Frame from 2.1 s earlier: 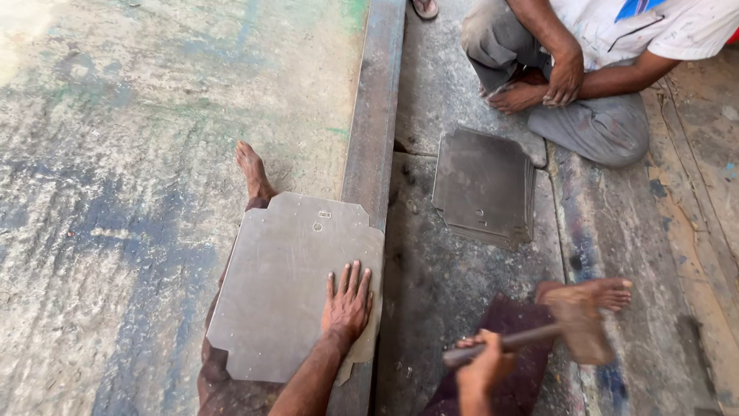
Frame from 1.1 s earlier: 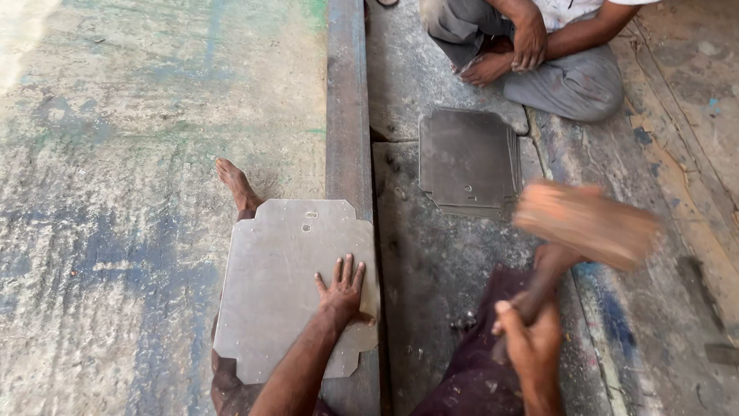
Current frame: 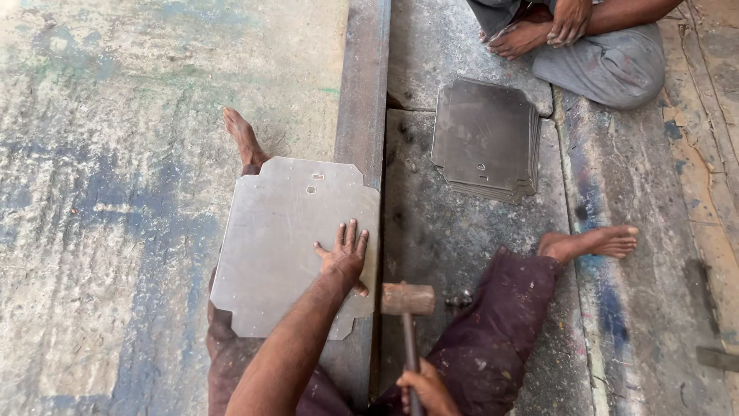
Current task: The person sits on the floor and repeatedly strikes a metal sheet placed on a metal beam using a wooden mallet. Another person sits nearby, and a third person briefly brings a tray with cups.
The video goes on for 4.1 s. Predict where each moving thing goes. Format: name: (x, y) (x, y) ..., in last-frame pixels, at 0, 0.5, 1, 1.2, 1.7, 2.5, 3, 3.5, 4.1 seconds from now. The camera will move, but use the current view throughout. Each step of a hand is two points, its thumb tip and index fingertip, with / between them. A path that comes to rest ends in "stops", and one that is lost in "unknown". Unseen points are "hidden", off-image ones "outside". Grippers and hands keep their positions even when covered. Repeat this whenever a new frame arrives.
wooden mallet: (408, 305) (478, 277) (404, 248) (434, 237) (448, 277) (410, 318) (409, 326) (404, 328) (407, 321)
notched silver metal sheet: (296, 247) (293, 254) (295, 255) (295, 255) (302, 250) (308, 239) (318, 225) (305, 252) (308, 247)
left hand: (364, 298)/(364, 229) (358, 300)/(359, 234) (359, 301)/(358, 237) (359, 300)/(358, 235) (369, 297)/(368, 230) (295, 336)/(328, 295) (279, 274)/(340, 261) (294, 184)/(305, 166) (359, 315)/(355, 252)
right hand: (406, 372)/(409, 361) (427, 315)/(434, 316) (394, 302)/(400, 295) (405, 281)/(408, 281) (421, 314)/(424, 314) (399, 361)/(401, 362) (395, 362)/(398, 366) (392, 366)/(396, 367) (399, 358)/(408, 355)

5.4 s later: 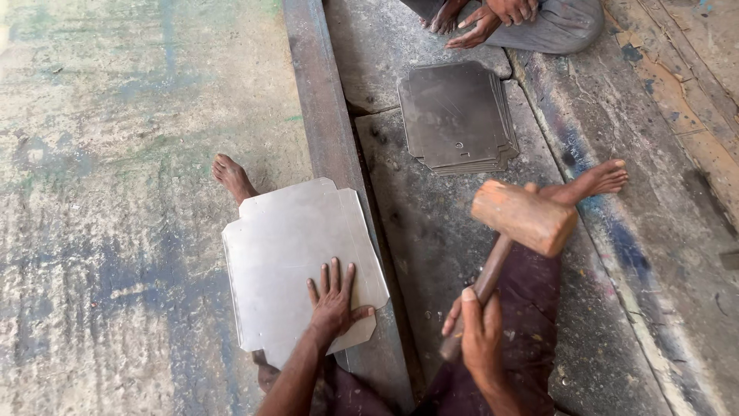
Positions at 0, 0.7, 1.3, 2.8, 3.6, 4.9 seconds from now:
wooden mallet: (518, 224) (428, 260) (482, 269) (392, 203) (381, 179) (423, 233)
notched silver metal sheet: (304, 268) (303, 266) (302, 264) (304, 273) (303, 275) (286, 277)
left hand: (379, 314)/(352, 261) (383, 302)/(353, 255) (387, 299)/(356, 254) (384, 318)/(360, 268) (382, 306)/(356, 260) (358, 289)/(338, 262)
right hand: (457, 292)/(453, 295) (438, 324)/(437, 333) (453, 335)/(450, 338) (400, 257)/(400, 268) (391, 247)/(396, 253) (410, 292)/(417, 292)

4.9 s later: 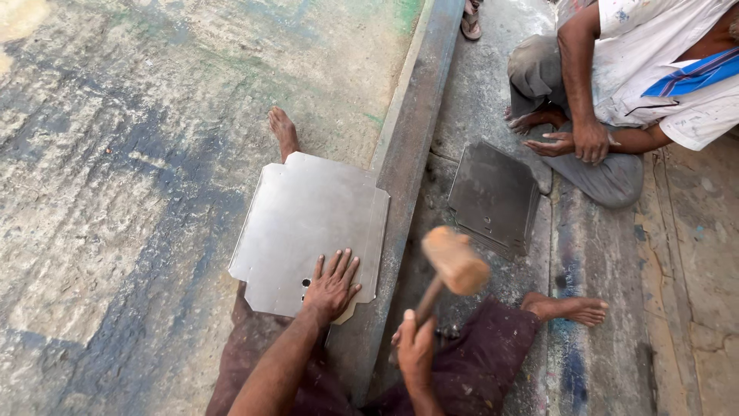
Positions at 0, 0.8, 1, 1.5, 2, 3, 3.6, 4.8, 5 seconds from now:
wooden mallet: (450, 267) (404, 289) (445, 292) (431, 231) (405, 209) (500, 130) (557, 205) (625, 206) (392, 239)
right hand: (413, 309)/(415, 313) (399, 356)/(402, 362) (409, 339)/(412, 344) (407, 295)/(409, 303) (404, 260)/(409, 271) (458, 222)/(455, 225) (462, 236)/(466, 233) (479, 274)/(469, 273) (407, 288)/(414, 298)

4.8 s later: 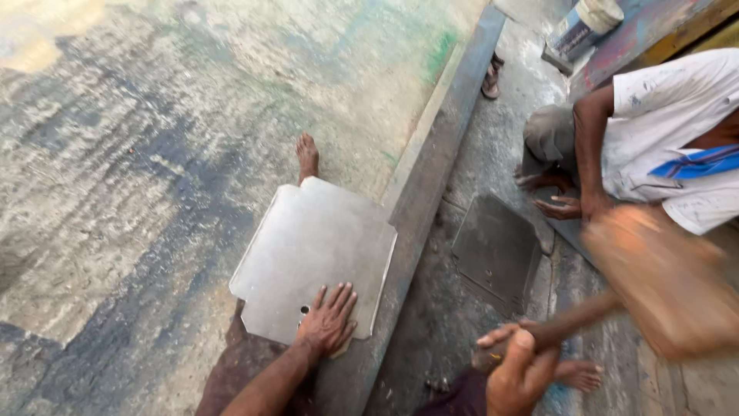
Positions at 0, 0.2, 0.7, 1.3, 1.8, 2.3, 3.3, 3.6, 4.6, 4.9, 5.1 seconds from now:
wooden mallet: (649, 289) (402, 282) (437, 280) (625, 335) (667, 406) (459, 358) (405, 320) (390, 310) (370, 402) (375, 404) (408, 395)
notched silver metal sheet: (314, 262) (313, 263) (312, 262) (312, 260) (313, 260) (314, 259) (312, 260) (321, 240) (326, 277) stops
left hand: (359, 319)/(357, 285) (359, 320)/(358, 287) (361, 316)/(360, 282) (360, 319)/(360, 285) (359, 320)/(359, 287) (362, 320)/(363, 288) (305, 261)/(283, 231) (281, 238)/(262, 225) (273, 335)/(317, 343) (317, 340)/(319, 327) (371, 343)/(385, 298)
right hand: (495, 334)/(483, 331) (412, 335)/(417, 346) (421, 345)/(420, 357) (489, 385)/(483, 376) outside/(475, 405) (408, 400)/(415, 393) unknown

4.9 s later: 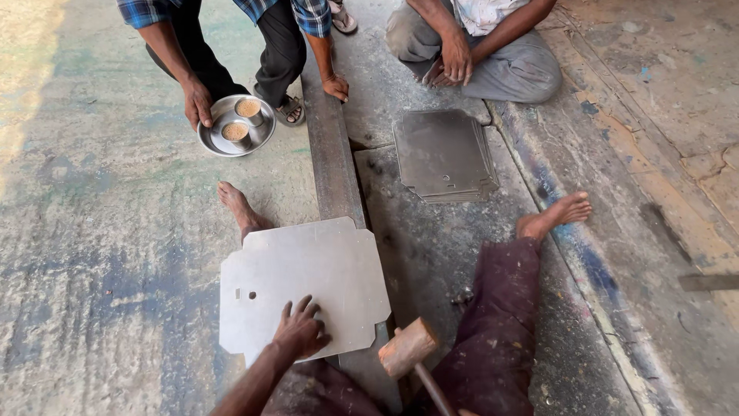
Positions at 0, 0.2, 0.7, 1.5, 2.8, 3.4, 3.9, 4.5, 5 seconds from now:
wooden mallet: (411, 352) (436, 325) (406, 280) (527, 288) (564, 244) (499, 219) (616, 210) (403, 263) (440, 230)
left hand: (329, 342)/(326, 331) (374, 312)/(362, 269) (373, 332)/(365, 267) (378, 334)/(367, 270) (380, 329)/(366, 267) stops
right hand: (484, 316)/(498, 309) (455, 369)/(464, 359) (413, 355)/(417, 351) (460, 345)/(463, 340) (510, 321)/(516, 315) (448, 273)/(455, 271) (505, 273)/(514, 266) (429, 308)/(432, 306) (419, 278)/(425, 277)

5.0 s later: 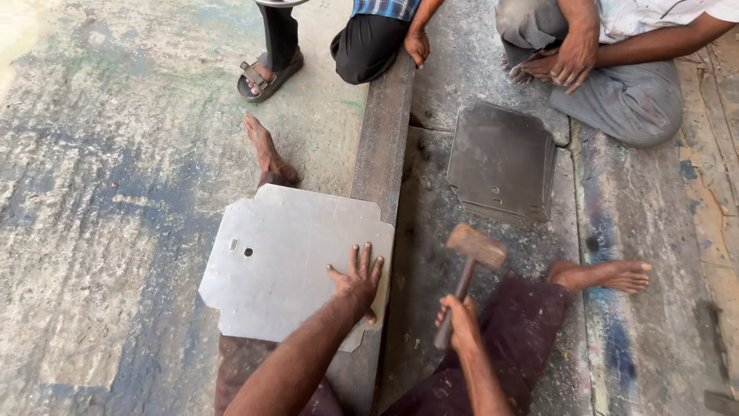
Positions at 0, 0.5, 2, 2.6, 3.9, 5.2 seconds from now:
wooden mallet: (475, 252) (668, 392) (443, 256) (490, 333) (555, 301) (420, 281)
notched silver metal sheet: (297, 265) (297, 265) (298, 265) (317, 232) (301, 262) (298, 260)
left hand: (372, 325)/(380, 257) (373, 327)/(379, 259) (368, 327)/(374, 266) (294, 257)/(351, 246) (349, 335)/(360, 269) (351, 328)/(356, 261)
right hand: (433, 294)/(439, 294) (505, 352)/(517, 350) (428, 325)/(434, 319) (453, 382)/(458, 378) (461, 320)/(466, 317) (419, 339)/(415, 347)

